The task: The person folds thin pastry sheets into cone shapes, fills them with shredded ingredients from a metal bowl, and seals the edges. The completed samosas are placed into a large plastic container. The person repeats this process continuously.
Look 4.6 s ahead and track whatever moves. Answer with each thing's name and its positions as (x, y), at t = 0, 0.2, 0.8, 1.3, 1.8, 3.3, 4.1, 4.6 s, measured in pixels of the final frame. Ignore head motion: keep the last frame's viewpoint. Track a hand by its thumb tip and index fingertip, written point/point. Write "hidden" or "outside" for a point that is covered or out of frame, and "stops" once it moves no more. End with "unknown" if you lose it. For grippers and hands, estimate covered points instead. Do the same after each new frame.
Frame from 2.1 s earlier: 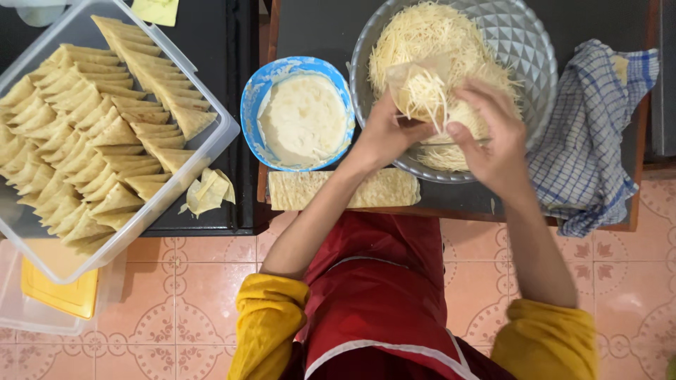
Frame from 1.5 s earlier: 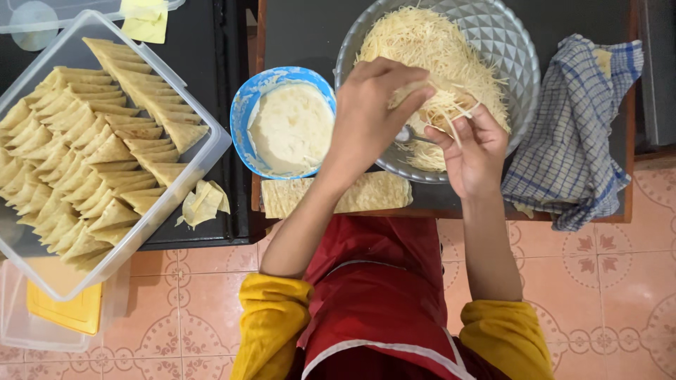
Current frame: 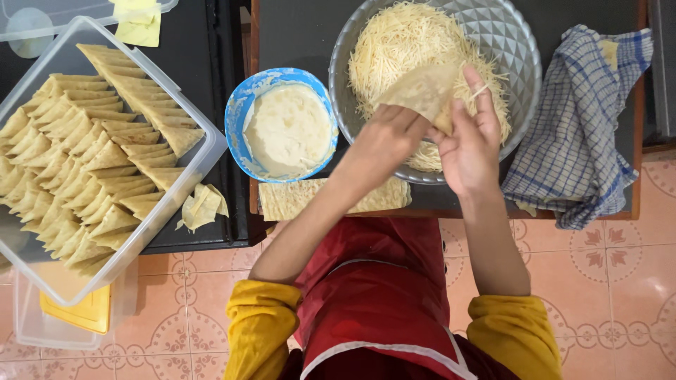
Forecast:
pastry sheet folded into a samosa: (431, 100) (429, 97) (433, 152) (414, 136) (395, 117) (268, 184) (268, 183) (249, 178)
left hand: (412, 131)/(421, 119) (423, 126)/(412, 109) (414, 136)/(430, 137) (414, 188)/(395, 145) (374, 119)/(370, 102) (277, 205)/(266, 180) (285, 201)/(265, 158) (261, 189)/(246, 152)
right hand: (455, 107)/(468, 66) (448, 114)/(469, 67) (440, 124)/(458, 74) (423, 136)/(453, 84) (445, 92)/(458, 107) (290, 151)/(280, 129) (238, 139)/(248, 177) (272, 218)/(276, 181)

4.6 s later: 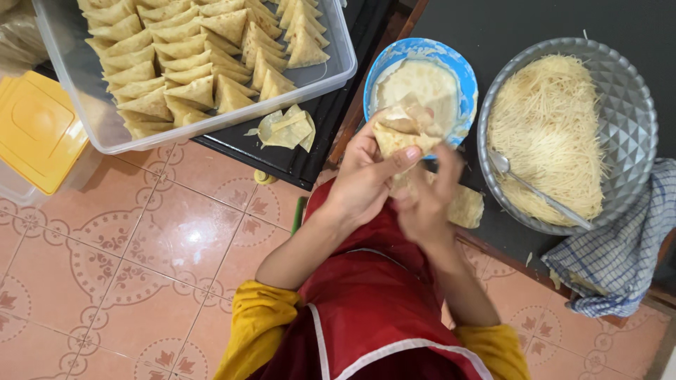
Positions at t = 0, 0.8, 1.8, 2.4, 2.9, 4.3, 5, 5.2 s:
pastry sheet folded into a samosa: (405, 133) (407, 143) (411, 145) (361, 175) (240, 38) hidden hidden hidden
left hand: (417, 150)/(414, 108) (417, 165)/(413, 118) (417, 163)/(411, 113) (368, 187)/(362, 158) (230, 43)/(229, 36) (458, 221)/(465, 208) (469, 225)/(469, 221) (453, 215)/(452, 213)
right hand: (400, 181)/(408, 149) (517, 97)/(449, 111) (442, 169)/(465, 135) (377, 183)/(386, 152) (439, 171)/(451, 155) (483, 219)/(492, 211) (484, 222)/(491, 217) (478, 221)/(490, 218)

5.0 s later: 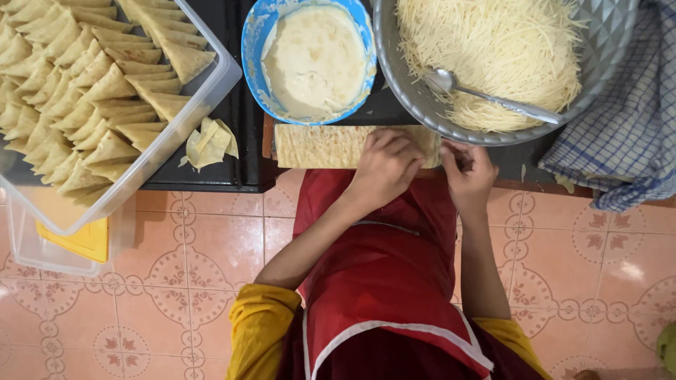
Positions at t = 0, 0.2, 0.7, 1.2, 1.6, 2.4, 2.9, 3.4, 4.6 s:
metal spoon: (496, 100) (496, 100) (496, 100) (496, 100) (496, 100) (496, 100) (496, 100) (476, 111) (473, 108)
pastry sheet folded into a samosa: (354, 147) (355, 148) (284, 160) (344, 164) (360, 122) (371, 179) (377, 213) (367, 190) (355, 186)
left hand: (420, 162)/(417, 159) (401, 159)/(400, 156) (234, 209)/(230, 203) (305, 194)/(296, 189) (312, 162)/(304, 131) (316, 221)/(320, 183) (341, 231)/(348, 202) (373, 221)/(376, 186) (369, 211)/(363, 184)
right hand: (444, 148)/(450, 140) (437, 150)/(449, 142) (377, 162)/(374, 142) (349, 155)/(379, 119) (360, 140)/(400, 95) (379, 180)/(409, 143) (388, 193)/(377, 187) (516, 109)/(521, 89) (510, 117)/(502, 112)

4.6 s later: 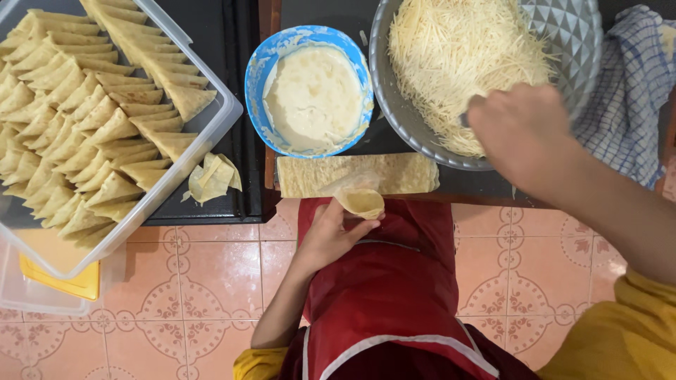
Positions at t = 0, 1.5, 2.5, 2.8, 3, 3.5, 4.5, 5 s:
metal spoon: (468, 119) (517, 77) (469, 102) (459, 108) (507, 96) (535, 56) (463, 137) (463, 137)
pastry sheet folded into a samosa: (360, 198) (436, 70) (407, 47) (400, 45) (404, 50) (440, 60) (540, 82) (543, 88)
left hand: (375, 222)/(368, 196) (442, 107)/(430, 50) (431, 80)/(410, 36) (425, 78)/(399, 35) (417, 85)/(400, 35) (440, 98)/(430, 36) (522, 64)/(520, 43) (534, 82)/(540, 68)
right hand: (503, 126)/(495, 122) (546, 91)/(565, 97) (471, 113)/(468, 112) (480, 114)/(483, 111) (538, 108)/(549, 100) (584, 101)/(577, 109) (547, 103)/(543, 68) (537, 102)/(530, 79)

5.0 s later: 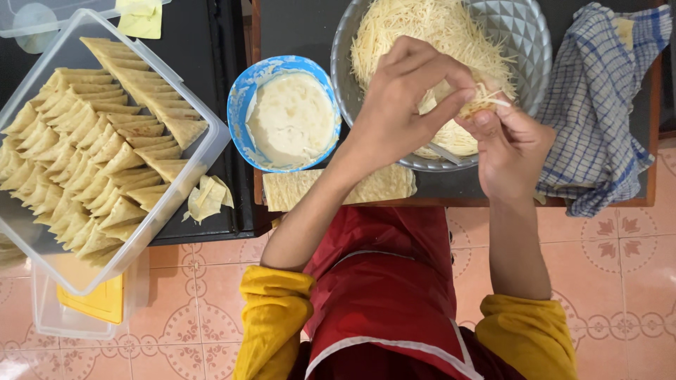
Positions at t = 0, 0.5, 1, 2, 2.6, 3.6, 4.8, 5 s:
pastry sheet folded into a samosa: (481, 99) (477, 93) (462, 103) (433, 159) (386, 140) (280, 194) (271, 182) (259, 168)
left hand: (464, 95)/(464, 83) (451, 97)/(455, 49) (448, 130)/(455, 118) (402, 160)/(415, 154) (366, 169)/(362, 161) (288, 214)/(280, 192) (274, 201)/(267, 156) (254, 181)/(249, 145)
right hand: (483, 112)/(478, 91) (485, 98)/(484, 69) (460, 124)/(484, 80) (442, 122)/(456, 83) (390, 162)/(424, 117) (269, 119)/(286, 112) (337, 174)/(296, 173) (286, 205)/(284, 172)

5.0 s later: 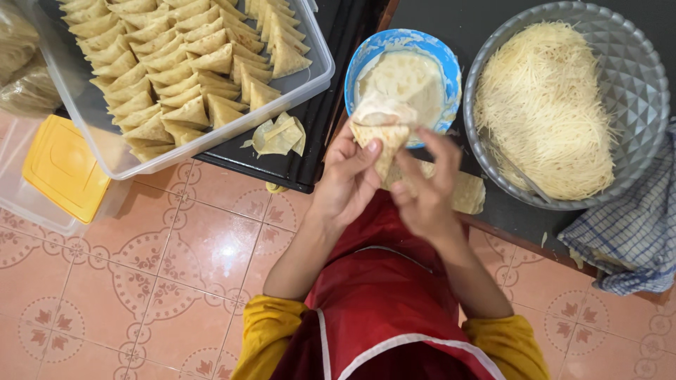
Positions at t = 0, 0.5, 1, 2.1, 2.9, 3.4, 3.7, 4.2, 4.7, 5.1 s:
pastry sheet folded into a samosa: (381, 132) (385, 147) (419, 162) (420, 170) (394, 156) (374, 175) (299, 152) (214, 62) (223, 71) (226, 71)
left hand: (377, 142)/(378, 106) (383, 160)/(380, 115) (405, 174)/(419, 154) (411, 183)/(419, 174) (403, 169)/(381, 126) (374, 190)/(374, 156) (280, 158)/(286, 152) (215, 75)/(212, 68) (215, 70)/(209, 70) (214, 71)/(219, 64)
right hand: (395, 177)/(394, 146) (430, 166)/(424, 147) (437, 171)/(476, 138) (459, 171)/(476, 144) (444, 171)/(469, 136) (407, 182)/(412, 164) (394, 180)/(407, 149) (451, 182)/(464, 175) (473, 196)/(489, 180) (482, 204)/(495, 187)

